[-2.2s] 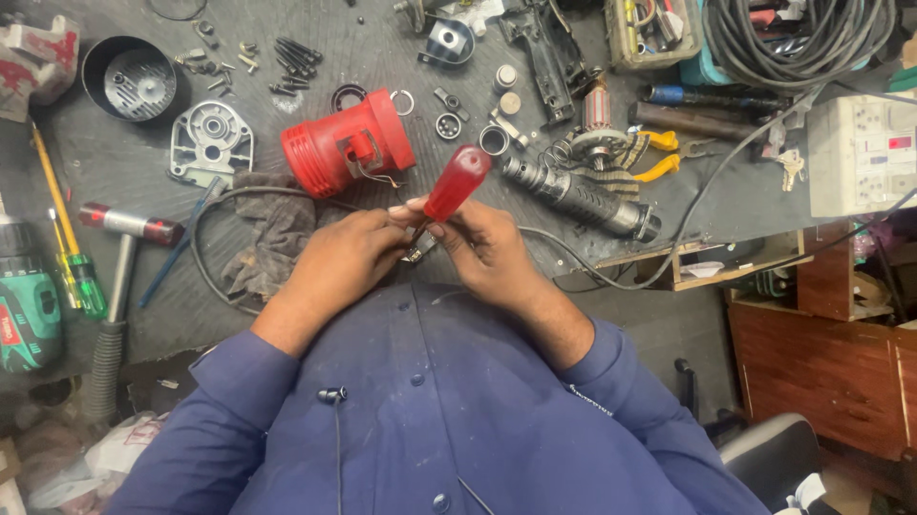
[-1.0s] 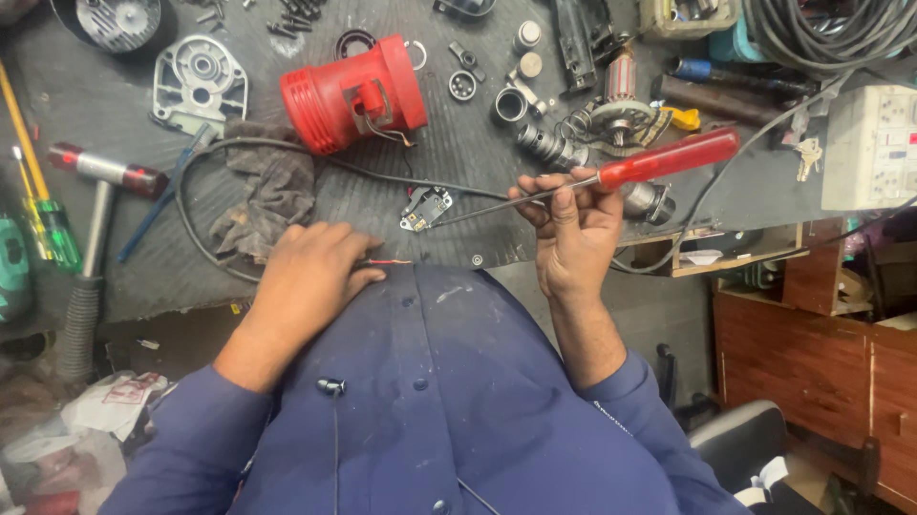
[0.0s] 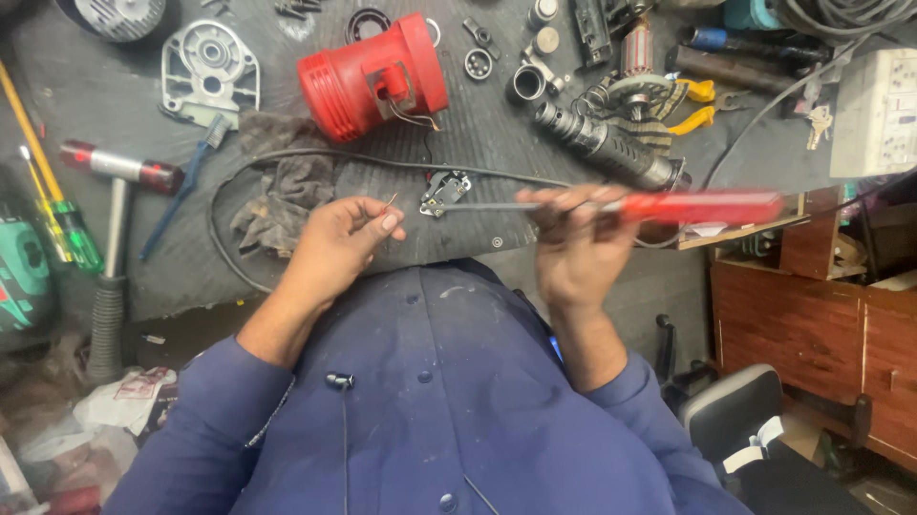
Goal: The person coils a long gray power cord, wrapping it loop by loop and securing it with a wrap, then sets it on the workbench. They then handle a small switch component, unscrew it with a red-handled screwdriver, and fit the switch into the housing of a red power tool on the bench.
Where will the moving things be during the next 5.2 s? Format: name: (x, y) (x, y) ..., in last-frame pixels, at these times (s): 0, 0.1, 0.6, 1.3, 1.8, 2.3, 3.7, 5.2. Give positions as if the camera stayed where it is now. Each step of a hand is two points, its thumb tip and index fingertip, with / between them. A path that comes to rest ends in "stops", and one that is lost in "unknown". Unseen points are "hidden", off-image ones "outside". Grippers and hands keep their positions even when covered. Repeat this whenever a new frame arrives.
red-handled screwdriver: (619, 207) (643, 169) (490, 124) (488, 136) stops
gray power cord with stripped wire ends: (279, 153) (277, 152) (281, 150) (290, 151) (301, 146) (299, 142) (293, 138) (302, 138)
left hand: (398, 213)/(403, 216) (398, 214)/(403, 217) (395, 245)/(401, 241) (398, 259)/(399, 264) (427, 226)/(428, 228) (434, 215)/(436, 217) (449, 215)/(450, 203) (432, 223)/(432, 202)
right hand: (579, 209)/(593, 195) (606, 177)/(623, 155) (509, 147)/(512, 121) (413, 271)/(411, 254) (439, 227)/(437, 211) (452, 214)/(452, 200) (443, 229)/(434, 216) (436, 208)/(432, 200)

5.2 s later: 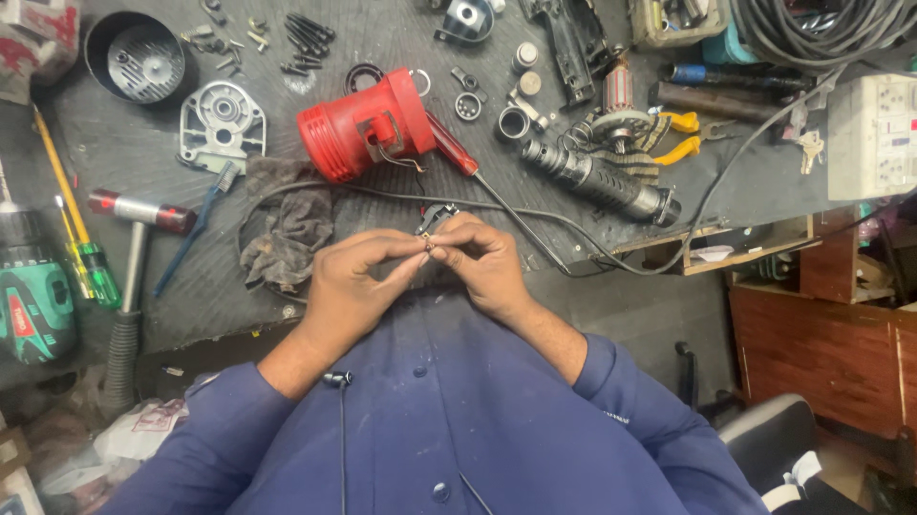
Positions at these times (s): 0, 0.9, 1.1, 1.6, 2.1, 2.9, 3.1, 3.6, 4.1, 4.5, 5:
gray power cord with stripped wire ends: (298, 185) (296, 187) (295, 186) (296, 188) (290, 183) (299, 185) (300, 185) (289, 181) (291, 185) (292, 188) (272, 182)
left hand: (421, 259)/(420, 239) (428, 268)/(430, 257) (428, 273)/(427, 260) (421, 271)/(426, 261) (425, 274)/(422, 255) (424, 274)/(420, 259) (421, 280)/(418, 263) (411, 291)/(417, 272) (420, 275)/(426, 281) (422, 285)/(421, 293) (411, 291)/(406, 275)
right hand: (424, 245)/(421, 238) (435, 250)/(435, 244) (435, 250)/(434, 246) (434, 259)/(439, 252) (428, 258)/(435, 254) (434, 265)/(441, 256) (438, 270)/(442, 258) (433, 271)/(431, 272) (429, 273)/(434, 257) (431, 281)/(435, 269) (434, 275)/(436, 270)

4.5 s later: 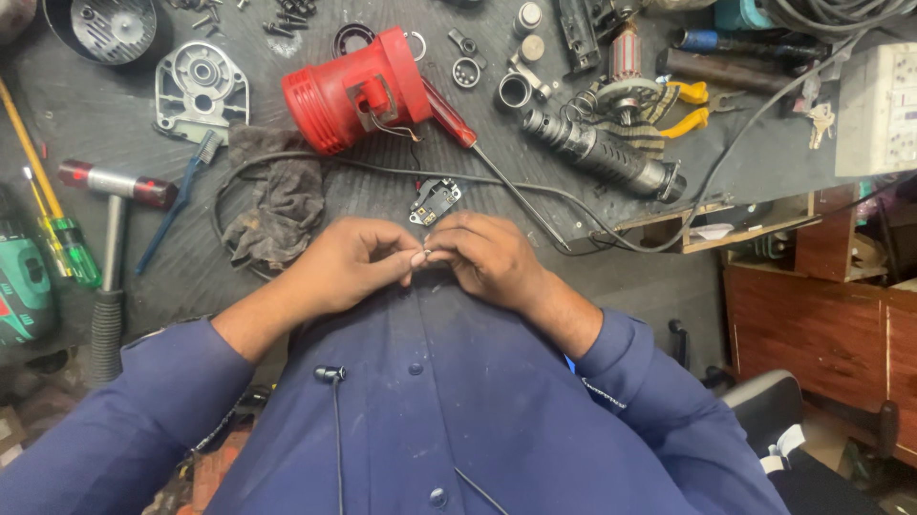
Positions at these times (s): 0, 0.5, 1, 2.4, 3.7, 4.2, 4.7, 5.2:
red-handled screwdriver: (474, 147) (474, 147) (458, 124) (472, 155) (467, 162) (450, 191) (438, 198) (461, 230)
gray power cord with stripped wire ends: (279, 154) (258, 148) (270, 153) stops
left hand: (420, 261)/(419, 269) (408, 267)/(403, 250) (410, 227)/(399, 221) (409, 227)/(408, 218) (408, 227)/(407, 217) (413, 228)/(411, 217) (413, 234)/(411, 224) (416, 239)/(417, 222)
right hand: (429, 257)/(434, 243) (432, 250)/(434, 245) (427, 139)/(434, 64) (457, 187)/(520, 106) (450, 191)/(504, 117) (418, 225)/(465, 181) (410, 222)/(424, 183) (438, 260)/(464, 227)

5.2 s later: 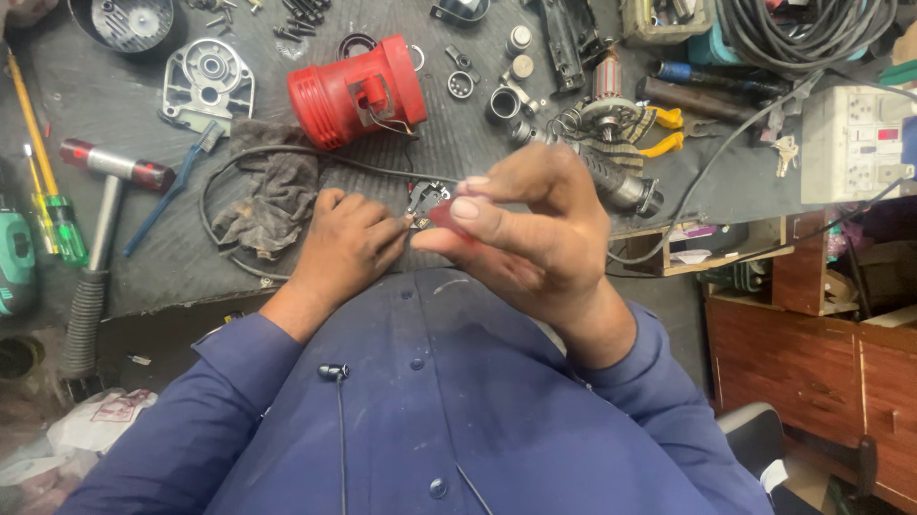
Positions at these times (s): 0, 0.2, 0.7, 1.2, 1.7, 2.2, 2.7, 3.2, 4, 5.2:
red-handled screwdriver: (444, 215) (437, 211) (443, 220) (433, 226) (431, 234) (441, 226) (429, 233) (446, 219) (450, 214) (416, 220)
right hand: (421, 237)/(444, 197) (447, 237)/(451, 202) (444, 271)/(468, 230) (444, 272)/(455, 246) (421, 283)/(440, 249) (412, 268)/(440, 235) (428, 289)/(457, 232) (435, 256)/(472, 224) (450, 312)/(470, 238) (460, 198)/(467, 230)

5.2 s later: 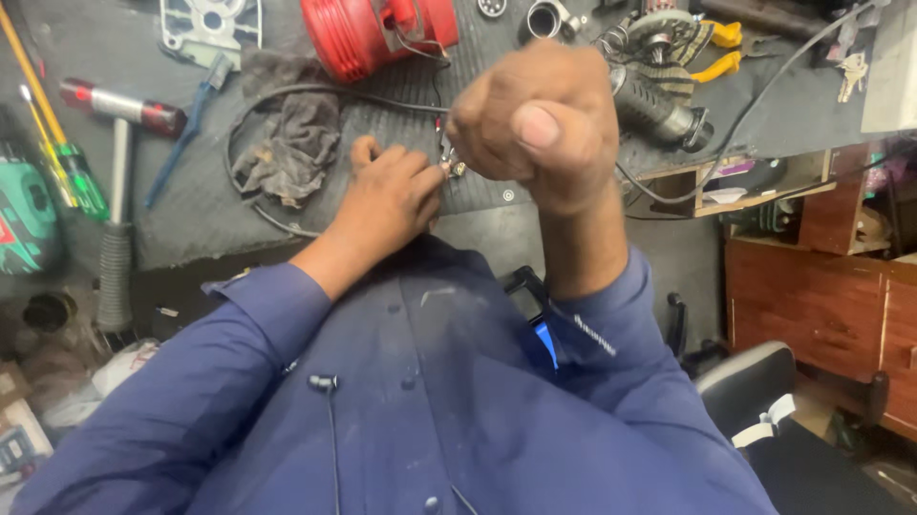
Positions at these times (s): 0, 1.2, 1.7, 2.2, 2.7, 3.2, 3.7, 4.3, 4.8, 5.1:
red-handled screwdriver: (473, 150) (473, 189) (511, 168) (525, 158) (511, 168) (476, 197) (510, 174) (509, 158) (477, 179) (552, 251)
gray power cord with stripped wire ends: (298, 89) (302, 83) (313, 86) (307, 85) (309, 87) (310, 82) (312, 85) (308, 87) (313, 80) (315, 76)
right hand: (533, 120)/(526, 163) (524, 115)/(481, 148) (598, 102)/(537, 147) (535, 88)/(524, 141) (611, 111)/(548, 137) (482, 144)/(459, 167) (607, 122)/(549, 169) (594, 117)/(526, 152) (578, 115)/(514, 127) (679, 277)/(562, 232)

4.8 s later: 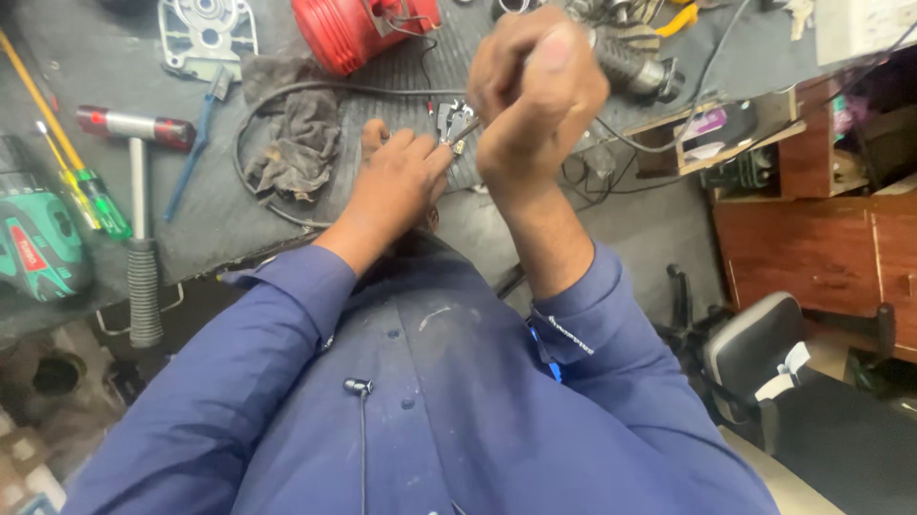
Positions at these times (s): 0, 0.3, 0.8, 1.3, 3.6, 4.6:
red-handled screwdriver: (483, 119) (563, 160) (521, 153) hidden (693, 50) (213, 140)
gray power cord with stripped wire ends: (304, 86) (305, 81) (294, 96) (285, 108) (297, 101) (297, 101)
left hand: (442, 172)/(445, 158) (440, 170)/(444, 157) (439, 167)/(427, 157) (434, 165)/(422, 165) (428, 295)/(452, 235) (221, 198)/(214, 199)
right hand: (566, 33)/(507, 70) (680, 146)/(568, 147) (478, 161)/(488, 105) (448, 166)/(452, 137) (747, 28)/(674, 21) outside

